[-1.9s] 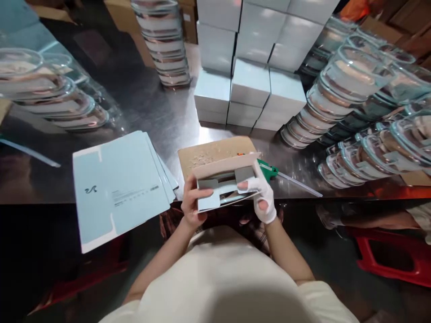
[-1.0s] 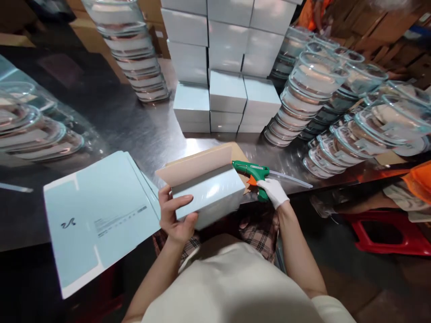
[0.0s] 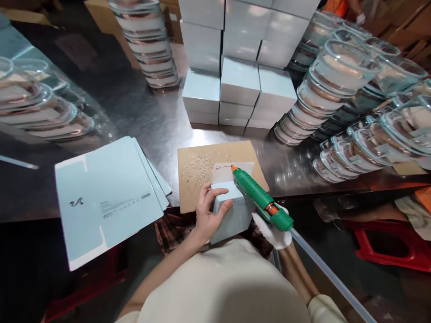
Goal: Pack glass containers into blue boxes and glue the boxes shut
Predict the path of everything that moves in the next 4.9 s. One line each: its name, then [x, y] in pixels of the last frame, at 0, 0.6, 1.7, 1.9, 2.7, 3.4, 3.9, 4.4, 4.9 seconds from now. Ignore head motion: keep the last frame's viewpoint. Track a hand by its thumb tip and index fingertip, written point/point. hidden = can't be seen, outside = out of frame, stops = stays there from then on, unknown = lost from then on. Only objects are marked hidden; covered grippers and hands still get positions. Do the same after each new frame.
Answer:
green hot glue gun: [261, 199] [255, 172] [252, 168] [252, 168] [252, 168] [252, 168] [252, 168] [252, 168] [254, 171]
light blue cardboard box: [229, 206] [224, 210] [210, 194] [198, 120] [198, 82] stops
light blue cardboard box: [108, 199] [108, 199] [108, 199] [108, 199] [76, 195] [212, 232] [242, 201] [237, 209] [225, 212]
left hand: [228, 200]/[225, 193] [212, 202]/[210, 195] [168, 168]/[177, 166] [130, 190]/[111, 163] [83, 187]/[45, 193] [213, 248]/[218, 212] [213, 226]/[211, 200] [226, 230]/[222, 209] [216, 221]/[213, 209]
right hand: [251, 215]/[259, 213] [263, 169]/[264, 177] [233, 218]/[229, 213] [213, 149]/[210, 128] [228, 182]/[223, 166] [251, 218]/[236, 231] [242, 213]/[260, 187] [255, 204]/[268, 184] [256, 180]/[262, 183]

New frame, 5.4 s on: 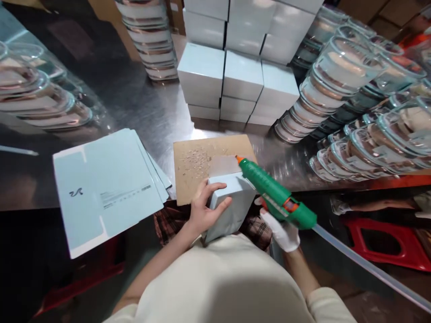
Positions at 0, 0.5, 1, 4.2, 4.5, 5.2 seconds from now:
green hot glue gun: [277, 195] [263, 192] [256, 166] stops
light blue cardboard box: [229, 201] [227, 200] [223, 204] [352, 174] [337, 180] [254, 189]
round lidded glass container: hidden hidden hidden [395, 112] [377, 124] [307, 166]
left hand: [228, 196]/[225, 187] [223, 199]/[220, 190] [212, 199]/[208, 190] [321, 191]/[324, 153] [317, 191]/[322, 159] [229, 199]/[245, 166]
right hand: [259, 205]/[261, 200] [253, 205]/[258, 204] [260, 166]/[258, 178] [389, 121]/[409, 88] unknown

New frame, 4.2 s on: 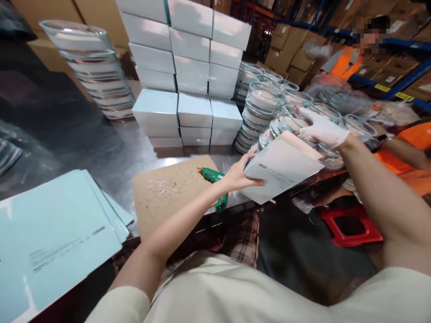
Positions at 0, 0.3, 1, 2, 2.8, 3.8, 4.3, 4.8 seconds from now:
green hot glue gun: [213, 179] [213, 179] [213, 179] [213, 179] [221, 179] [224, 179] [225, 179] [206, 178]
light blue cardboard box: [283, 167] [278, 174] [209, 196] [179, 198] [170, 198] [191, 214] [187, 215] [193, 218]
round lidded glass container: [296, 122] [285, 130] [236, 166] hidden hidden hidden hidden hidden
left hand: [267, 185]/[264, 156] [266, 187]/[265, 161] [181, 207]/[202, 178] [162, 224]/[146, 206] [166, 216]/[152, 205] [195, 210]/[186, 202] [179, 211]/[172, 204] [182, 213]/[175, 207]

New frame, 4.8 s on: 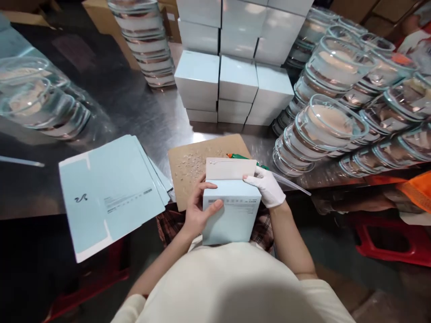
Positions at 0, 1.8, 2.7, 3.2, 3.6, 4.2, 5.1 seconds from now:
green hot glue gun: [241, 158] [241, 158] [241, 158] [241, 158] [241, 158] [241, 158] [250, 170]
light blue cardboard box: [230, 206] [284, 44] [280, 69] stops
light blue cardboard box: [109, 196] [109, 196] [97, 173] [199, 214] [207, 226] [228, 196] [212, 207]
left hand: [220, 199]/[212, 190] [196, 188]/[202, 176] [125, 199]/[132, 184] [186, 217]/[187, 202] [200, 226]/[201, 202] [214, 223]/[204, 201] [202, 214]/[199, 205]
right hand: [242, 176]/[238, 168] [282, 52]/[296, 30] [244, 179]/[241, 172] [227, 191]/[226, 184] [236, 218]/[223, 220] [247, 220]/[256, 178] [249, 180]/[257, 183]

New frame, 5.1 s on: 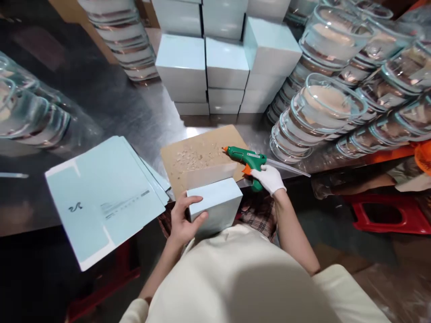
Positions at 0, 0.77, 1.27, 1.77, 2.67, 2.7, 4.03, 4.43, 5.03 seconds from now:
green hot glue gun: [248, 161] [258, 171] [266, 179] [251, 157] [245, 153] stops
light blue cardboard box: [213, 201] [225, 196] [223, 193] [218, 197] [223, 205] [222, 203] [341, 160] [319, 152] [239, 170]
round lidded glass container: [331, 100] [331, 100] [331, 100] [331, 100] [331, 100] [331, 100] [326, 95] [429, 53] [343, 144]
left hand: [204, 210]/[199, 200] [228, 191]/[222, 183] [219, 195]/[212, 186] [207, 197]/[200, 187] [205, 195]/[205, 190] [203, 194]/[203, 189] [310, 181]/[310, 144] [294, 170]/[286, 137] [240, 206]/[220, 150]

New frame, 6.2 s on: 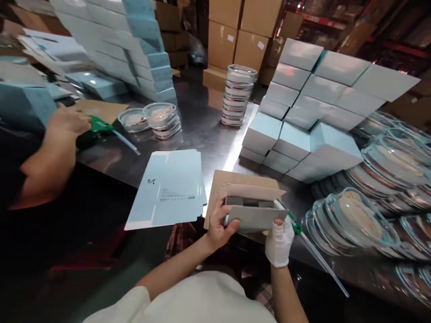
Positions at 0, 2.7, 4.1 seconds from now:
green hot glue gun: [291, 221] [295, 254] [295, 223]
light blue cardboard box: [253, 206] [257, 244] [254, 255]
left hand: [242, 224]/[244, 211] [259, 237]/[253, 227] [254, 233]/[245, 225]
right hand: [282, 216]/[277, 209] [283, 265]/[288, 268] [271, 251]/[267, 235]

